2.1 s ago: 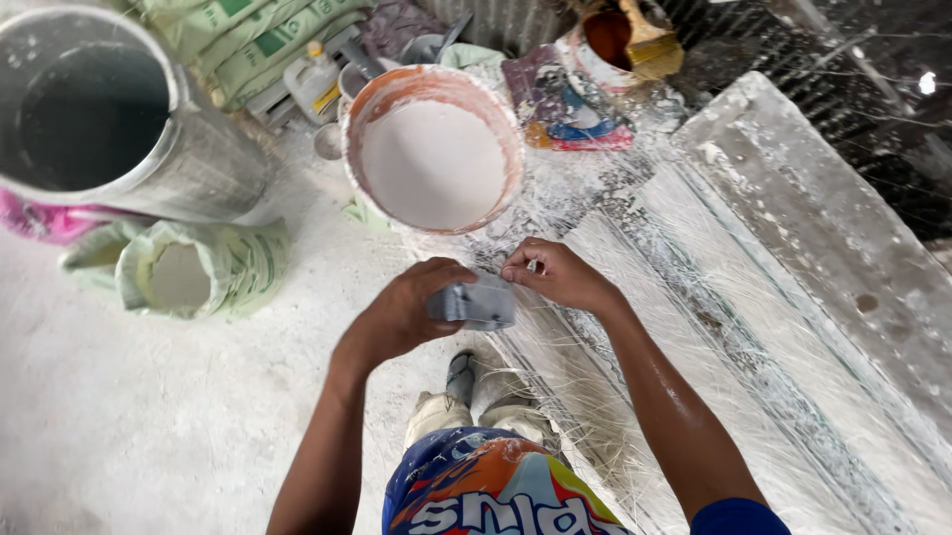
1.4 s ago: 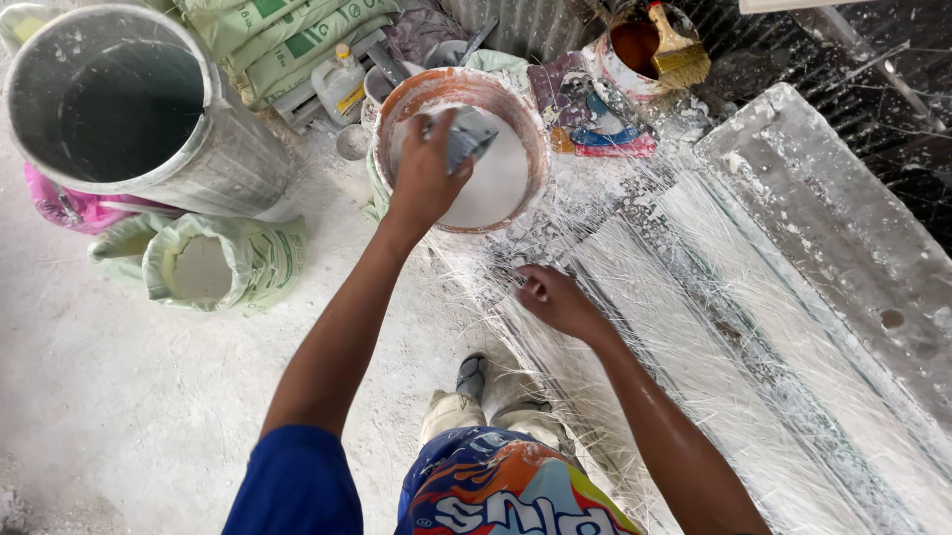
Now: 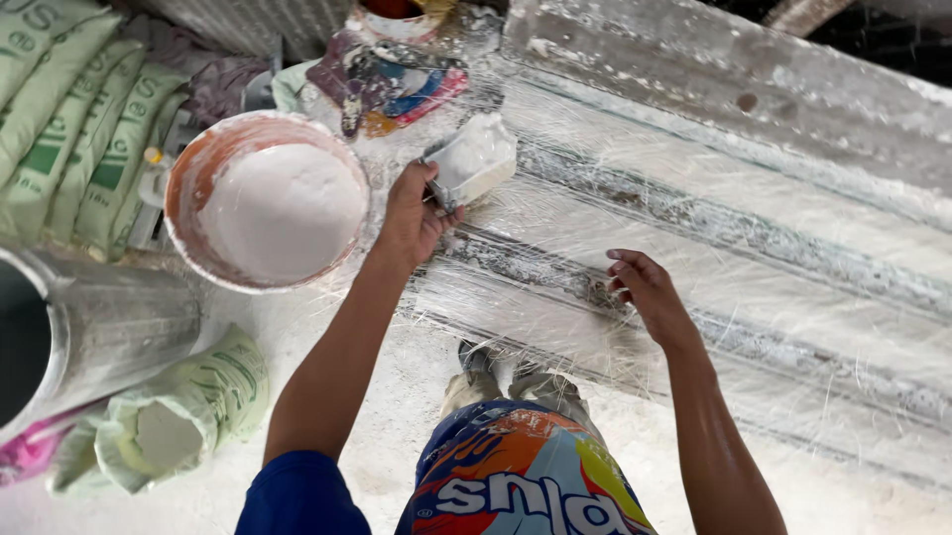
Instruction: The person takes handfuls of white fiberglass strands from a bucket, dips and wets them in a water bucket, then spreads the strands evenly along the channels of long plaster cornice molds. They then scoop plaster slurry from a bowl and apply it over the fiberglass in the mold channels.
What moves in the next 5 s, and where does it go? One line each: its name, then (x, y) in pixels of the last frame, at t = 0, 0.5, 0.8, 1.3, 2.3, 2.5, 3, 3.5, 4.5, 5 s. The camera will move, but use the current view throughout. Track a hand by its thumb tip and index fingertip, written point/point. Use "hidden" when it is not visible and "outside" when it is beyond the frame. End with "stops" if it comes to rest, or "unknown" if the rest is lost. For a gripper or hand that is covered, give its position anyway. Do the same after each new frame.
gray plastic scoop: (470, 160) (465, 186) (484, 189) (633, 235) outside outside outside outside outside outside
left hand: (428, 164)/(437, 163) (450, 185)/(445, 172) (473, 188)/(464, 168) (629, 233)/(621, 208) outside outside outside outside outside outside
right hand: (620, 267)/(609, 258) (659, 305)/(650, 295) (675, 321)/(665, 310) (777, 389)/(765, 373) outside outside outside outside outside (951, 391)/(928, 378)

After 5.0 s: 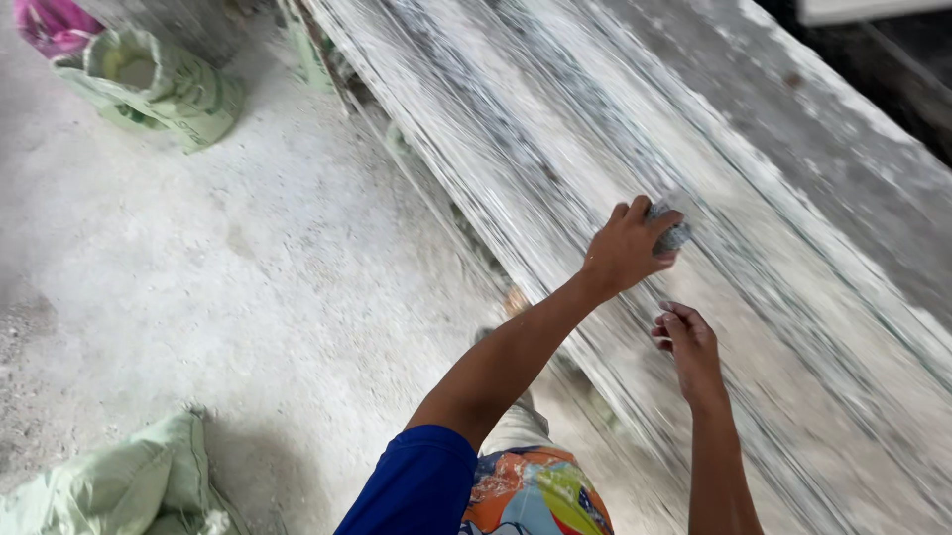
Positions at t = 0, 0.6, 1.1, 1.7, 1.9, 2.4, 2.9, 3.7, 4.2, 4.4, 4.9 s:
gray plastic scoop: (666, 227) outside outside outside outside (404, 11) (400, 11) outside outside outside outside
left hand: (666, 256)/(677, 216) (466, 12)/outside outside outside outside (389, 10)/outside (384, 15)/outside outside outside outside outside
right hand: (670, 316)/(663, 306) (526, 103)/(525, 101) (513, 154)/(518, 162) (490, 123)/(508, 133) (492, 124)/(506, 133) (501, 130)/(509, 137) (500, 130)/(509, 135) outside outside outside (377, 21)/(386, 32)

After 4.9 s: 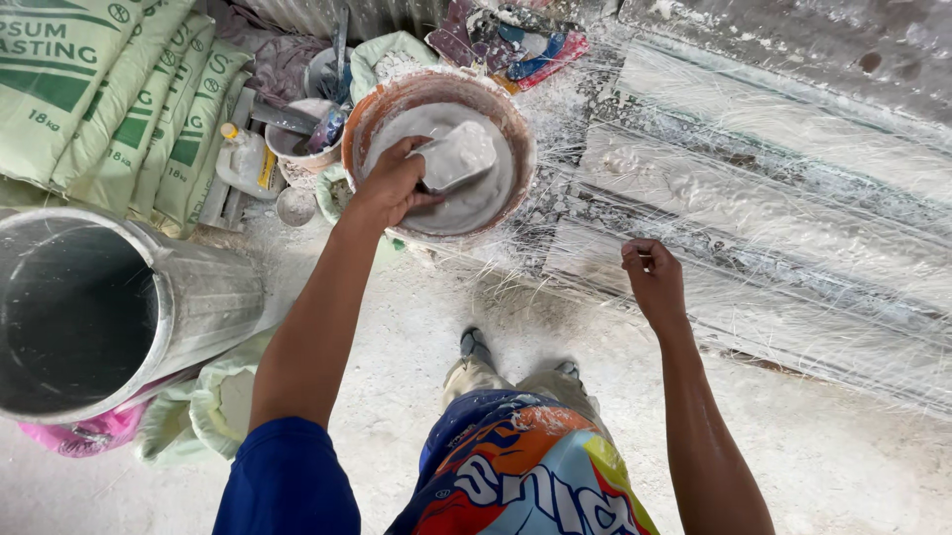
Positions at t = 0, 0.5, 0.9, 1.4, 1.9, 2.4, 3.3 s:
gray plastic scoop: (452, 156) (551, 184) (549, 234) (558, 239) (693, 277) (932, 346) outside
left hand: (425, 165)/(437, 141) (513, 190)/(512, 176) (528, 235)/(521, 222) (546, 234)/(539, 215) (690, 270)/(687, 246) (928, 344)/(935, 321) outside
right hand: (624, 247)/(625, 247) (699, 285)/(691, 285) (761, 350)/(753, 349) (777, 394)/(767, 390) (855, 460)/(842, 453) outside outside

